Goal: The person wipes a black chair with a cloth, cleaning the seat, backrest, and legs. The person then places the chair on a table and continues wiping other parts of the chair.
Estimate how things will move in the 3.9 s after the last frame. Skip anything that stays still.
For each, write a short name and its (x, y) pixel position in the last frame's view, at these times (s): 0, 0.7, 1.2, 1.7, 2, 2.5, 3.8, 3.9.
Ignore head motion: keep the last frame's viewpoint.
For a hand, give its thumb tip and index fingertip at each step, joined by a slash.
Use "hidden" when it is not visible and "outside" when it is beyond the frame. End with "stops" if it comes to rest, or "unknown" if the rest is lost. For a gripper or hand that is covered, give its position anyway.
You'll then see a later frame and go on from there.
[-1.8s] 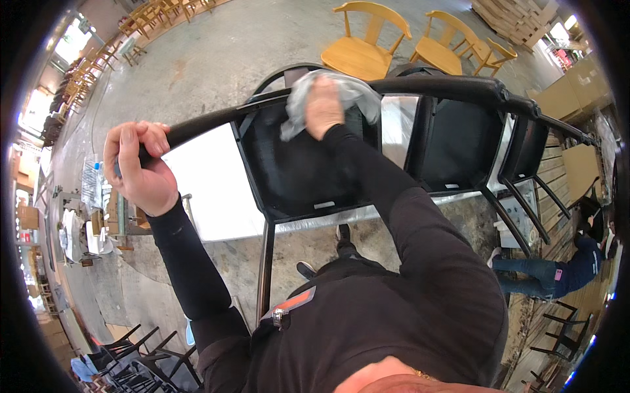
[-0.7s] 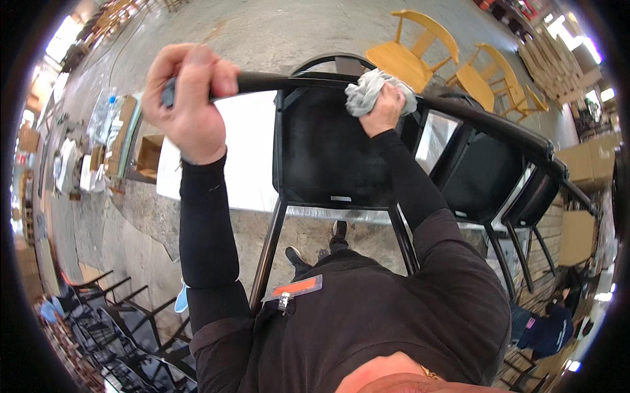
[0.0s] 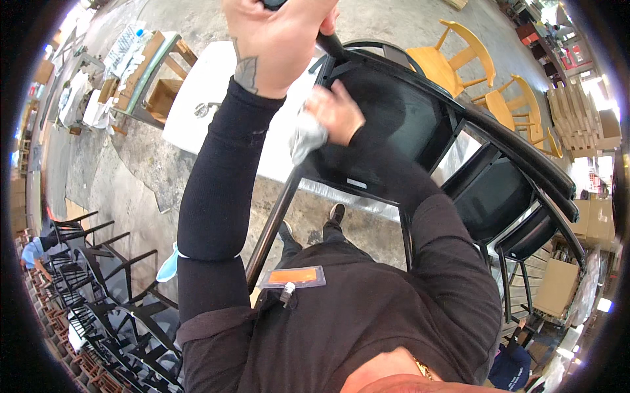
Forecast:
grey cloth: (308, 136) (338, 151) (336, 75) (313, 92) (292, 166) (306, 166) (322, 176) (321, 175)
black chair: (384, 126) (382, 126) (376, 133) (373, 139) (369, 141) (370, 147) stops
right hand: (314, 123)/(306, 106) (379, 136)/(341, 125) (328, 96)/(323, 85) (316, 99)/(314, 87) (303, 161)/(300, 149) (313, 191)/(308, 180) (321, 182)/(316, 176) (324, 183)/(318, 176)

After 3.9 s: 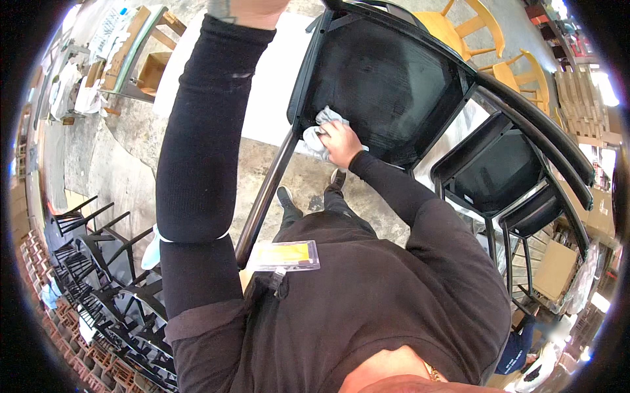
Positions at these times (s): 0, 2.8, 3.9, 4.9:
grey cloth: (320, 133) (400, 187) (402, 210) (416, 269)
black chair: (382, 86) (405, 120) (394, 111) (385, 118)
right hand: (323, 141)/(317, 134) (396, 200)/(406, 193) (398, 222)/(407, 215) (407, 287)/(418, 275)

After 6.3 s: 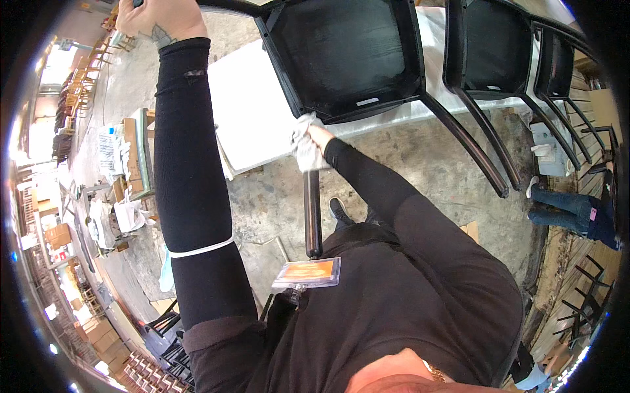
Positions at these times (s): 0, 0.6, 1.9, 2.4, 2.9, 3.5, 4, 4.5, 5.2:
grey cloth: (307, 143) (307, 234) (315, 95) (293, 252) (285, 264) outside hidden outside (512, 202)
black chair: (343, 54) (341, 74) hidden hidden (306, 57) (335, 51) (350, 59) (366, 52) (365, 57)
right hand: (294, 129)/(295, 137) (300, 237)/(292, 239) (304, 122)/(304, 95) (321, 245)/(300, 241) (302, 267)/(296, 268) (176, 12)/outside unknown

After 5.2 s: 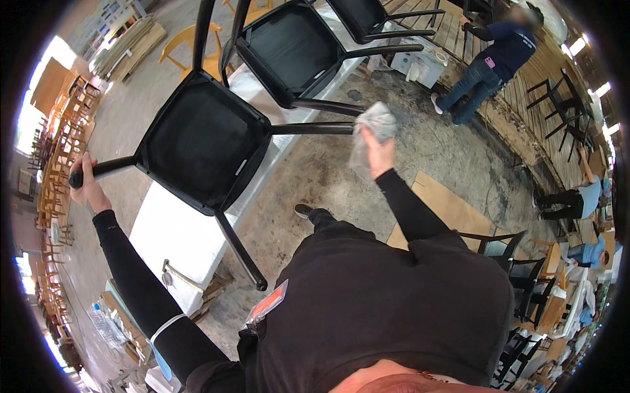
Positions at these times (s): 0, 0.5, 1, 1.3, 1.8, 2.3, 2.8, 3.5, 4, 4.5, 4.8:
grey cloth: (374, 128) (335, 157) (226, 131) (213, 118) (184, 125) (180, 132) (211, 149) (171, 150) (177, 139) (177, 139) (198, 109)
black chair: (204, 142) (206, 142) (187, 150) (172, 135) (164, 115) (141, 120) (122, 148) (155, 118) (169, 112) (171, 113) (160, 116)
left hand: (85, 156)/(85, 155) (84, 155)/(83, 155) (88, 157)/(88, 158) (88, 166)/(87, 167) (83, 174)/(82, 175) (85, 169)/(83, 171) (88, 167)/(85, 167) (83, 171)/(83, 174) stops
right hand: (360, 125)/(363, 119) (344, 135)/(338, 138) (216, 134)/(223, 122) (212, 130)/(221, 113) (186, 151)/(177, 139) (189, 146)/(177, 135) (224, 148)/(214, 148) (186, 150)/(178, 144) (188, 148)/(187, 141) (183, 152)/(183, 144) (189, 133)/(192, 124)

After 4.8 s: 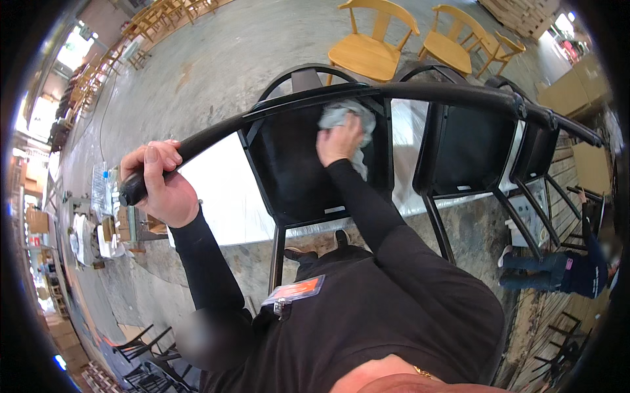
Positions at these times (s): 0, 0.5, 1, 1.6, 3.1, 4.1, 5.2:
grey cloth: (348, 120) (305, 123) (280, 157) (283, 163) (349, 196) (335, 144) (354, 120)
black chair: (315, 162) (275, 172) (250, 187) (246, 204) (275, 192) (339, 160) (342, 158)
left hand: (149, 151)/(153, 157) (161, 146)/(160, 151) (160, 145)/(160, 146) (167, 129)/(166, 138) (155, 146)/(155, 146) (144, 150)/(148, 158) (139, 150)/(143, 163)
right hand: (319, 135)/(329, 127) (292, 145)/(302, 135) (289, 186)/(290, 178) (294, 186)/(295, 177) (342, 211)/(357, 207) (333, 154)/(331, 145) (344, 148)/(351, 138)

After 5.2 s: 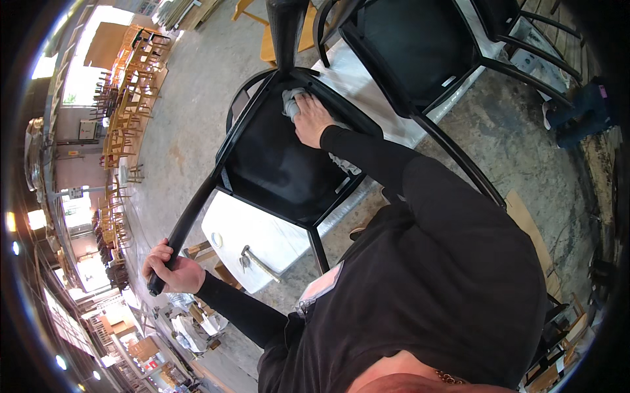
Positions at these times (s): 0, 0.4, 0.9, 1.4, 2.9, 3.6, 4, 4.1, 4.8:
grey cloth: (294, 103) (293, 104) (301, 105) (298, 107) (302, 132) stops
black chair: (290, 150) (288, 149) (285, 149) (286, 148) (270, 166) (261, 179) (259, 180) stops
left hand: (149, 258)/(157, 262) (150, 256)/(158, 261) (150, 256)/(159, 260) (149, 256)/(159, 260) (151, 252)/(157, 255) stops
right hand: (305, 131)/(305, 117) (304, 122)/(303, 111) (303, 124)/(304, 114) (306, 128)/(307, 116) (299, 135)/(298, 128) (296, 129)/(294, 119) stops

